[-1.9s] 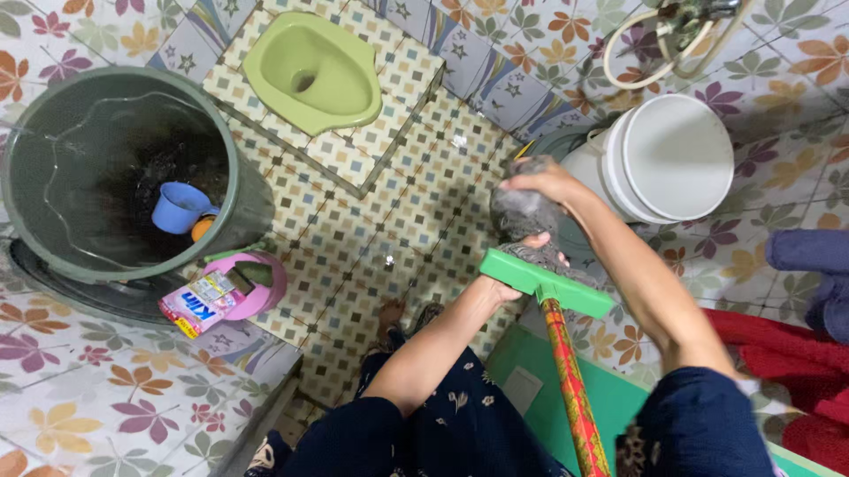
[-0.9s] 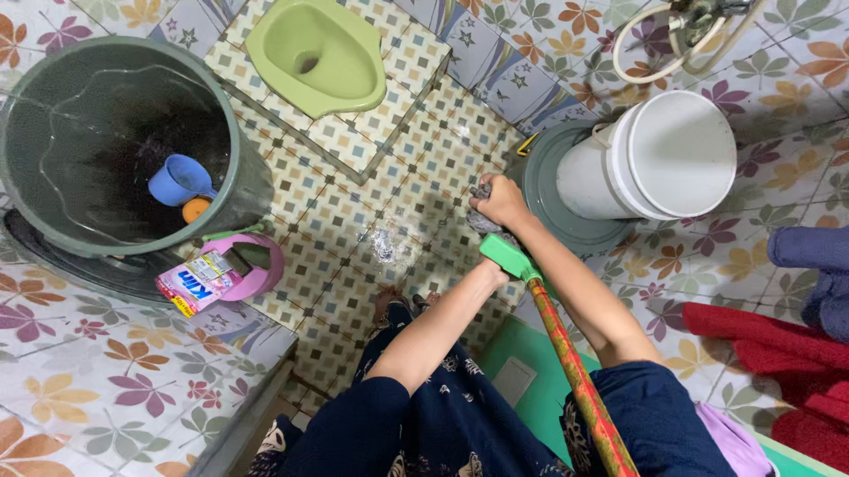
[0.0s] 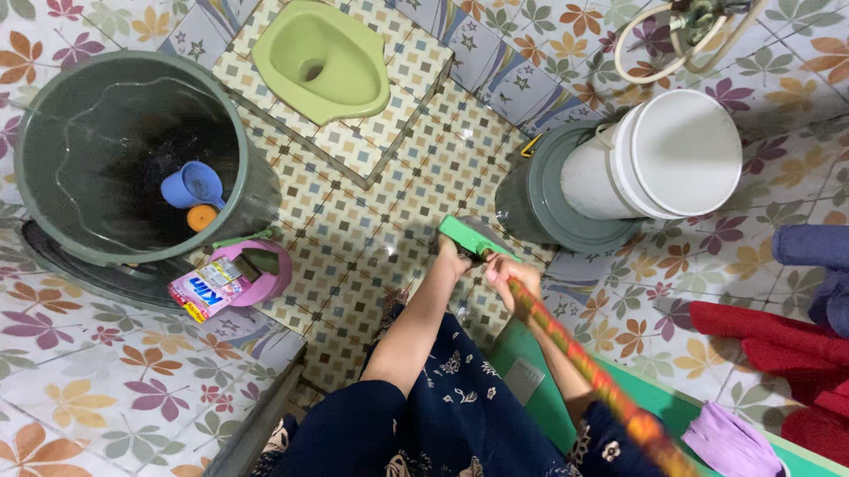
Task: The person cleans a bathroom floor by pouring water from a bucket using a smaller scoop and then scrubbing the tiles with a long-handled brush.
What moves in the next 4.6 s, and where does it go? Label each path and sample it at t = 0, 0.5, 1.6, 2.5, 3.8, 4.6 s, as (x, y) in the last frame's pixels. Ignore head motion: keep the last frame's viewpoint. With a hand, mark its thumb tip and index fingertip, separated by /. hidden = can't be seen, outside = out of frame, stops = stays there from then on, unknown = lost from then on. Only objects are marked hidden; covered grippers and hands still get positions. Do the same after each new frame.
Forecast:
mop with green head and red patterned handle: (520, 291) (539, 216) (488, 192) (386, 317) outside outside
left hand: (451, 221)/(474, 223) (491, 215)/(490, 177) (496, 212)/(482, 222) (388, 363)/(385, 355) outside outside
right hand: (487, 275)/(501, 287) (485, 224)/(487, 228) (426, 211)/(434, 219) (360, 337)/(364, 335) outside outside

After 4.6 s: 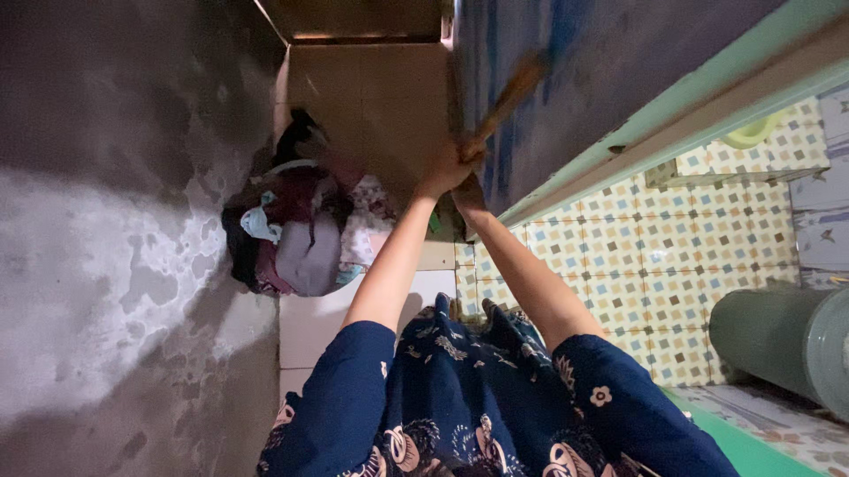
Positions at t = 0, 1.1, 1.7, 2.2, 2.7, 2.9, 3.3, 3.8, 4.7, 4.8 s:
mop with green head and red patterned handle: (472, 143) (481, 160) hidden hidden hidden hidden hidden hidden hidden hidden
blue plastic water scoop: (623, 68) (623, 68) (623, 68) (623, 68) (623, 68) (623, 68) (623, 68) (623, 68) (605, 79) (606, 69)
left hand: (484, 156)/(480, 145) (465, 169)/(456, 170) (600, 229)/(598, 228) (670, 221)/(669, 222) (673, 150)/(673, 150) (665, 117)/(667, 117) (618, 56)/(609, 62) (588, 57)/(585, 47) (593, 42)/(590, 32) (595, 41)/(590, 31)
right hand: (445, 178)/(447, 168) (469, 222)/(461, 226) (620, 251)/(615, 247) (723, 250)/(715, 246) (739, 170)/(729, 165) (738, 135)/(727, 132) (703, 83)/(695, 79) (633, 70)/(631, 66) (606, 68)/(599, 62) (617, 69)/(609, 65)

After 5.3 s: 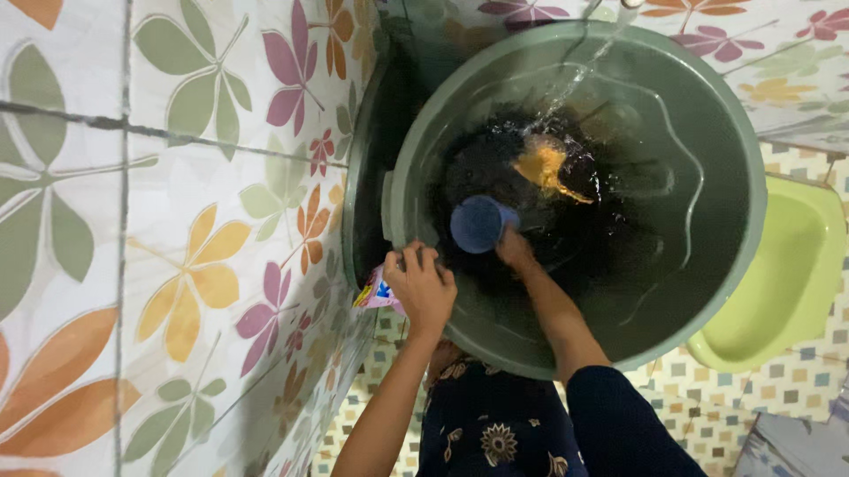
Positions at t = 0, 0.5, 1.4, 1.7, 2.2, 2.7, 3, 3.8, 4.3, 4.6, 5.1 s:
blue plastic water scoop: (482, 224) (512, 237) outside outside outside outside outside outside (673, 428) (592, 269) (524, 212)
left hand: (439, 271)/(432, 255) (440, 275)/(434, 247) (541, 415)/(542, 402) (564, 472)/(567, 458) outside outside outside outside (515, 361)/(521, 355) (469, 279)/(471, 268) (472, 271)/(471, 262)
right hand: (499, 237)/(506, 219) (532, 278)/(544, 258) outside outside outside outside outside outside outside (576, 309)/(604, 280) (513, 242)/(513, 233)

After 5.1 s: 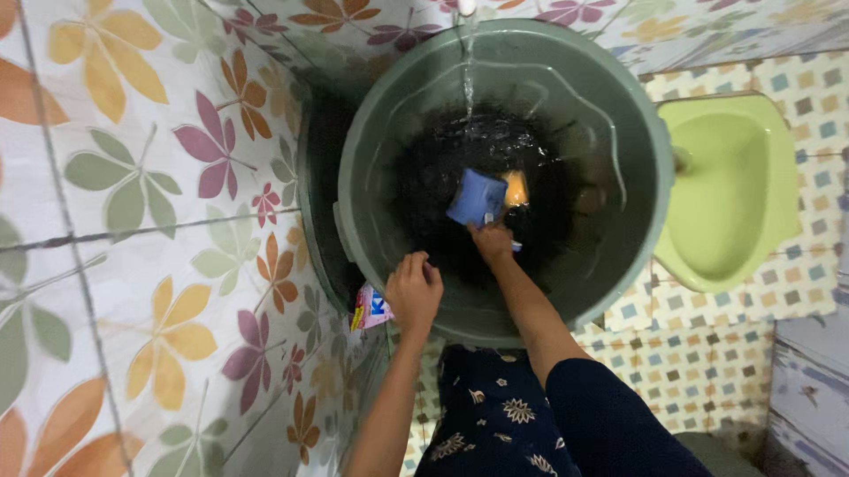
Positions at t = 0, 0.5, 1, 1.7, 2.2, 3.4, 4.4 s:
blue plastic water scoop: (478, 199) (461, 217) (619, 228) outside (826, 263) (816, 84) (481, 173)
left hand: (426, 265)/(423, 258) (429, 266)/(426, 260) (426, 258)/(430, 251) (622, 275)/(631, 270) (645, 241)/(652, 230) (605, 204)/(609, 191) (425, 259)/(421, 255)
right hand: (476, 229)/(474, 221) (489, 232)/(485, 220) (648, 295)/(641, 280) outside outside/(840, 311) outside/(842, 153) (479, 211)/(470, 187)

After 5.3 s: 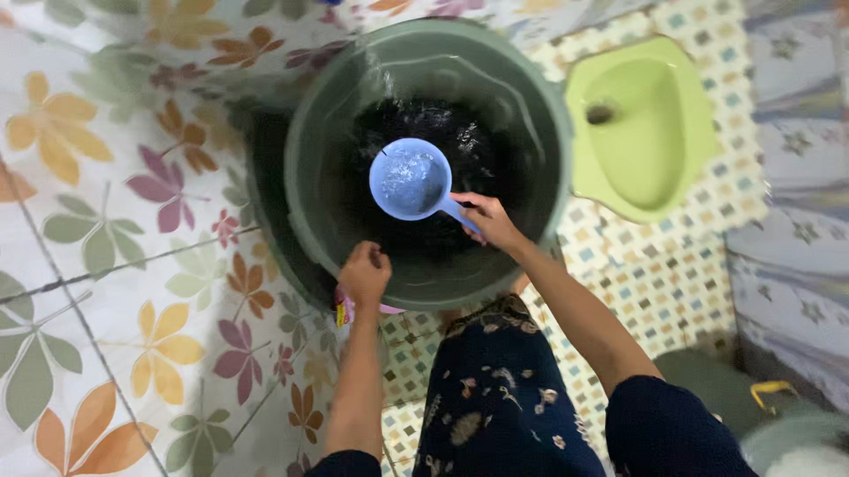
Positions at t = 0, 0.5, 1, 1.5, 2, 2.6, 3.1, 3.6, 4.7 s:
blue plastic water scoop: (411, 180) (619, 247) (728, 286) (842, 304) (751, 349) (746, 374) (666, 353) (589, 274) (447, 199)
left hand: (380, 252)/(374, 247) (440, 232)/(434, 221) (545, 270)/(548, 259) (582, 283)/(582, 269) (577, 304)/(581, 294) (539, 316)/(542, 303) (419, 309)/(415, 302) (364, 275)/(361, 266) (357, 250)/(349, 239)
right hand: (463, 212)/(450, 199) (648, 316)/(640, 292) (734, 330)/(727, 341) (844, 366)/(835, 349) (742, 392)/(735, 369) (719, 412)/(728, 386) (642, 410)/(646, 383) (571, 353)/(588, 318) (454, 217)/(458, 214)

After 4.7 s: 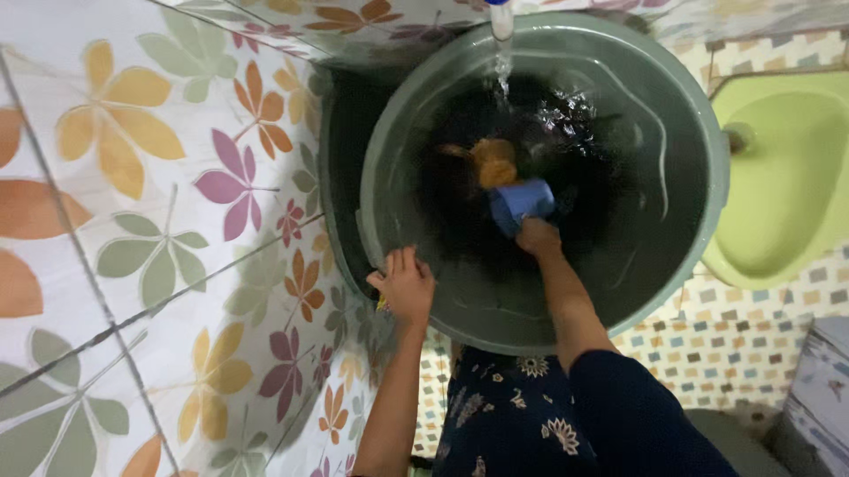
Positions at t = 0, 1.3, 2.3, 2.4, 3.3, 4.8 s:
blue plastic water scoop: (521, 207) (616, 456) outside outside outside outside
left hand: (418, 262)/(412, 249) (484, 376)/(489, 371) (481, 442)/(484, 435) (486, 452)/(492, 447) outside (522, 476)/(527, 465)
right hand: (523, 230)/(528, 226) outside outside outside outside outside

